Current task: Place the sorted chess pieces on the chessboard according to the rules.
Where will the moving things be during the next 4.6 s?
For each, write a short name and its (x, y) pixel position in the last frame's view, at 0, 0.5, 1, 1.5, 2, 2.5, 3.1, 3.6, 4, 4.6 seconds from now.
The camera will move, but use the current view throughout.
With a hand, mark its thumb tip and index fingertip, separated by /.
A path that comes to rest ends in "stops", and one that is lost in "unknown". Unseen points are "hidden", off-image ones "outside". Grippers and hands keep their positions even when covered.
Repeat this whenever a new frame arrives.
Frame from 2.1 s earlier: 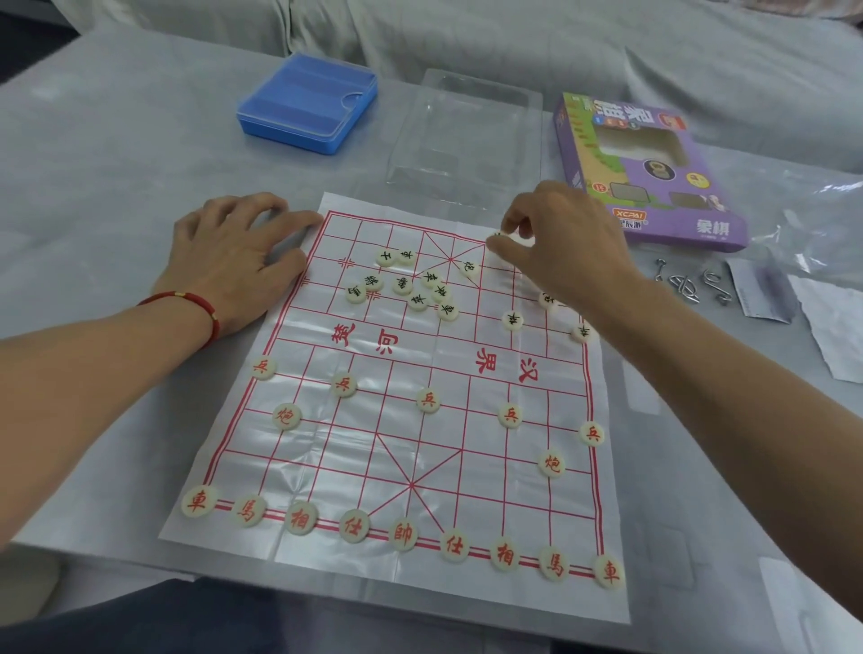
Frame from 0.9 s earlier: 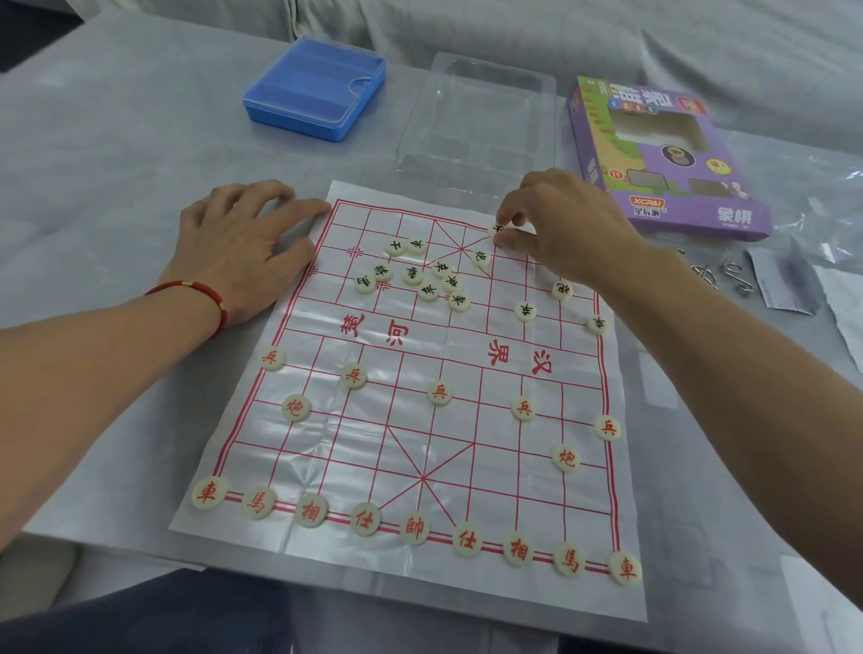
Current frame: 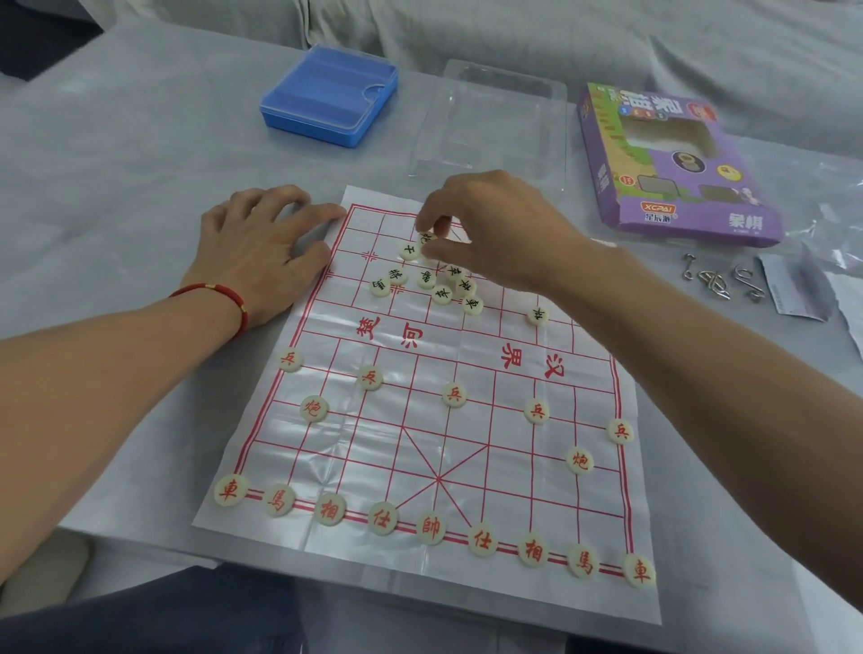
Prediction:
round chess piece with black character: (427, 239) (365, 252) (366, 252) (370, 252) (374, 252) (374, 252) (374, 252) (374, 252) (374, 252) (367, 251)
round chess piece with black character: (410, 251) (410, 251) (410, 251) (410, 251) (410, 251) (407, 249) (450, 217) (448, 220) (446, 218) hidden
right hand: (419, 241)/(419, 224) (355, 208)/(380, 212) (357, 247)/(364, 240) (364, 242)/(353, 238) (371, 219)/(363, 212) (407, 250)/(392, 238) (463, 222)/(435, 203) (456, 219)/(444, 207) (448, 222)/(440, 202) (359, 252)/(356, 239)

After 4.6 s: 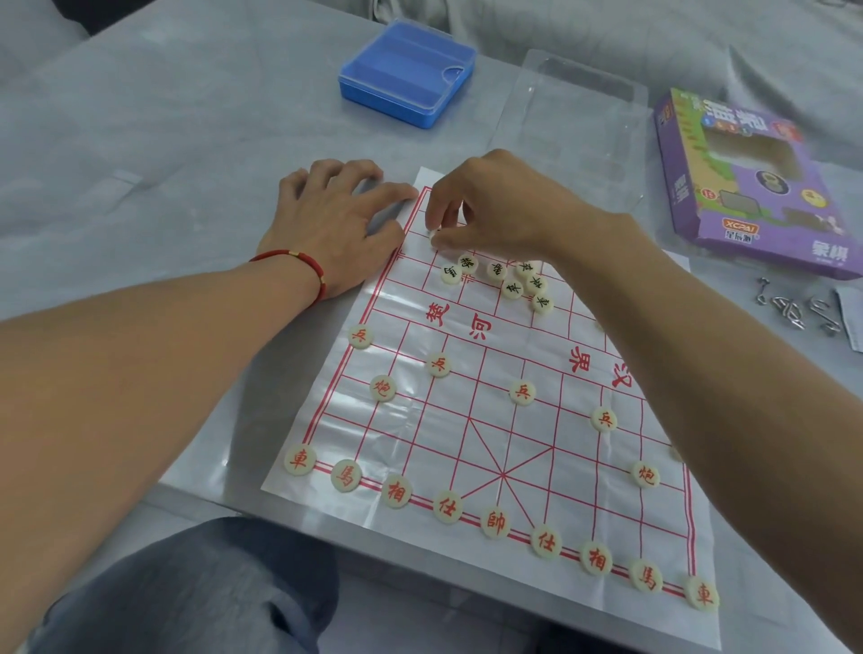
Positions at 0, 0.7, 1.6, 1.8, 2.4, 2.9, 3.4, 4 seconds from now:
round chess piece with black character: (496, 243) (492, 242) (434, 186) (431, 184) stops
round chess piece with black character: (467, 263) (467, 263) (467, 263) (467, 263) (467, 263) (467, 263) (490, 241) (554, 227)
right hand: (429, 236)/(427, 222) (484, 245)/(484, 231) (436, 187)/(435, 173) (429, 185)/(429, 174) (438, 241)/(426, 225) (454, 225)/(443, 213) (486, 247)/(491, 233) (538, 222)/(569, 223)

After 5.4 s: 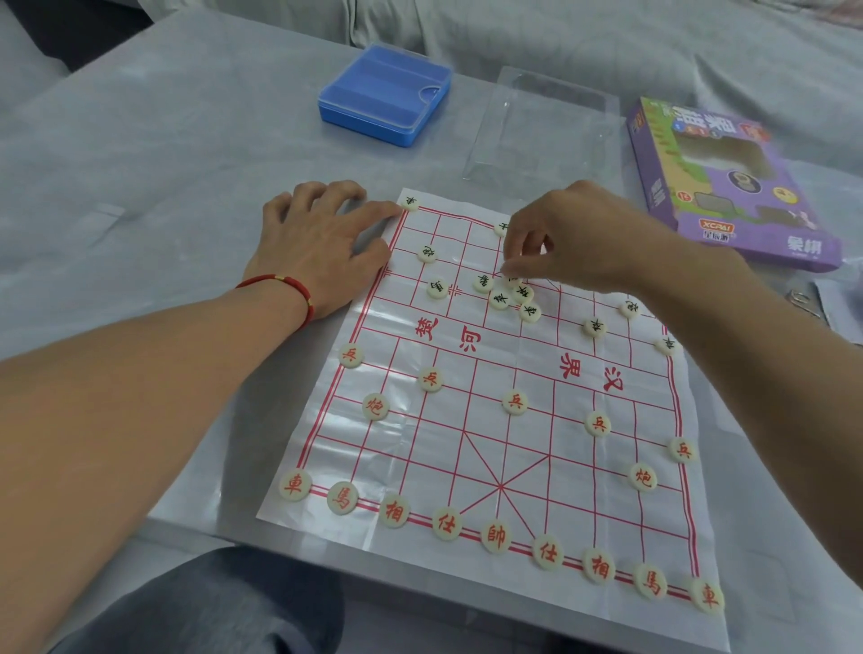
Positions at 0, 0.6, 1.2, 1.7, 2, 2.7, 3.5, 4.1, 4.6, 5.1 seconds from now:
round chess piece with black character: (514, 276) (507, 275) (386, 260) (390, 269) stops
round chess piece with black character: (437, 289) (437, 289) (437, 289) (437, 289) (437, 289) (437, 289) (439, 210) stops
round chess piece with black character: (484, 283) (484, 283) (484, 283) (484, 283) (484, 283) (484, 283) (484, 283) (484, 283) (484, 283) (496, 211)
left hand: (384, 234)/(392, 198) (385, 234)/(393, 198) (339, 217)/(368, 179) (338, 222)/(367, 197) (337, 219)/(367, 196) (344, 217)/(368, 193) stops
right hand: (498, 270)/(504, 263) (495, 280)/(491, 266) (368, 260)/(375, 253) (396, 269)/(375, 258) (382, 271)/(383, 254) (439, 263)/(434, 246) (427, 212)/(440, 198) (440, 214)/(438, 202) (474, 242)/(474, 234) (499, 218)/(485, 198)

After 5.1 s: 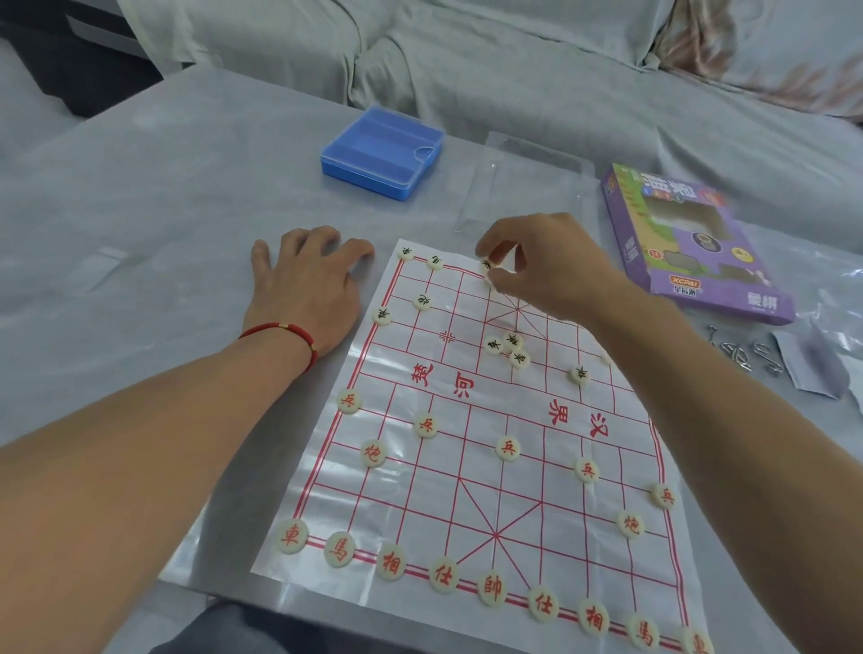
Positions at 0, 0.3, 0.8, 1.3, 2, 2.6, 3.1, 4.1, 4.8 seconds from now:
round chess piece with black character: (487, 264) (466, 268) stops
round chess piece with black character: (495, 345) (495, 345) (495, 345) (495, 345) (495, 345) (495, 345) (452, 335) stops
round chess piece with black character: (519, 359) (519, 359) (519, 359) (519, 359) (519, 359) (519, 359) (519, 359) (519, 359) (640, 317)
right hand: (490, 270)/(477, 252) (470, 278)/(451, 253) (461, 272)/(461, 263) (469, 268)/(454, 255) (461, 272)/(463, 260) (489, 355)/(471, 327) (455, 344)/(423, 305) (530, 326)/(535, 317) (638, 315)/(649, 315)

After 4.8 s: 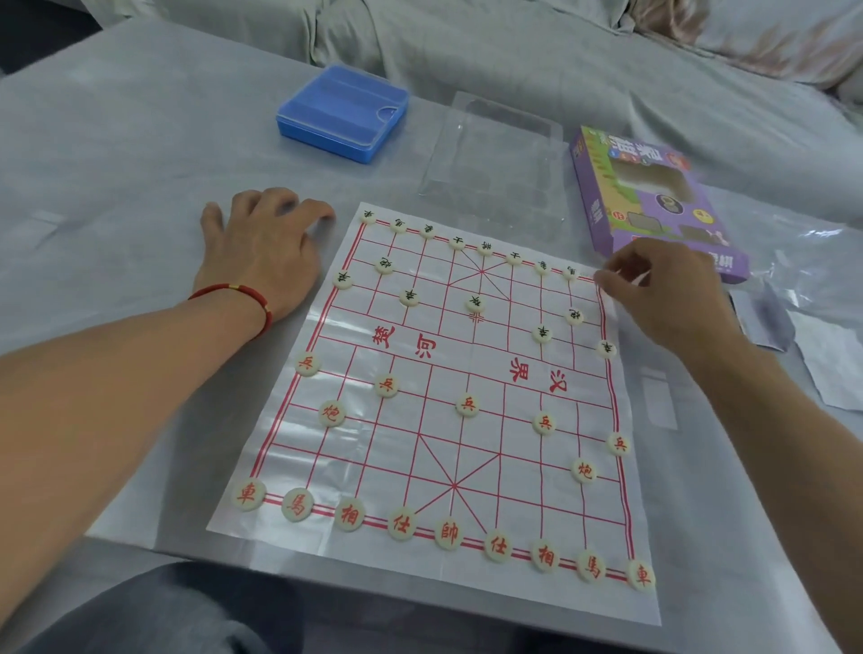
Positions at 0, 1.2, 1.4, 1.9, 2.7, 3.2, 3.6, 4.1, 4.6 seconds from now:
left hand: (299, 229)/(323, 209) (296, 228)/(320, 209) (295, 227)/(320, 208) (295, 227)/(320, 208) (296, 227)/(319, 207) (300, 224)/(326, 210) (313, 228)/(336, 226) (310, 228)/(327, 223) (299, 226)/(318, 216)
right hand: (599, 274)/(610, 274) (603, 284)/(604, 271) (602, 284)/(603, 270) (618, 274)/(617, 264) (471, 319)/(465, 299) (566, 294)/(558, 279) (630, 328)/(612, 308) (622, 327)/(600, 306) (628, 330)/(609, 302)

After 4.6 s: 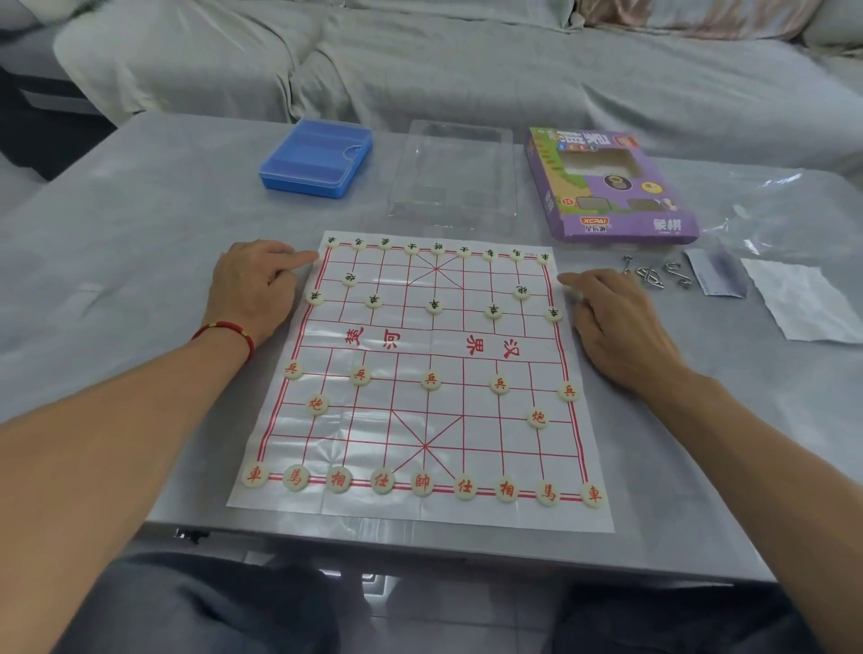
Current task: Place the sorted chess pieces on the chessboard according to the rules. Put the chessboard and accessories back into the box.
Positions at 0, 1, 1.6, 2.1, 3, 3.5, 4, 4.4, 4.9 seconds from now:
clear plastic tray: (454, 177) (480, 141) (731, 428) (760, 430) (765, 438) stops
folded instruction leaflet: (716, 272) (716, 272) (716, 272) (718, 277) (728, 401) stops
metal wire puzzle: (650, 276) (650, 276) (650, 276) (650, 276) (655, 278) (636, 271) (622, 280) (787, 375) (803, 461)
metal wire puzzle: (677, 274) (677, 274) (677, 274) (677, 274) (683, 271) (687, 265) (806, 367) (851, 506) (830, 460)
left hand: (285, 261)/(301, 250) (418, 167)/(405, 134) (670, 412)/(622, 366) (685, 395)/(643, 373) (661, 260)/(661, 251) (652, 277)/(648, 269) (624, 281)/(630, 272) (780, 375)/(795, 370) (819, 453)/(814, 435)
right hand: (582, 301)/(565, 280) (496, 220)/(490, 170) outside/(841, 332) (790, 275)/(775, 273) (718, 277)/(704, 259) (701, 276)/(687, 267) (831, 373)/(826, 362) outside (844, 465)/(835, 461)

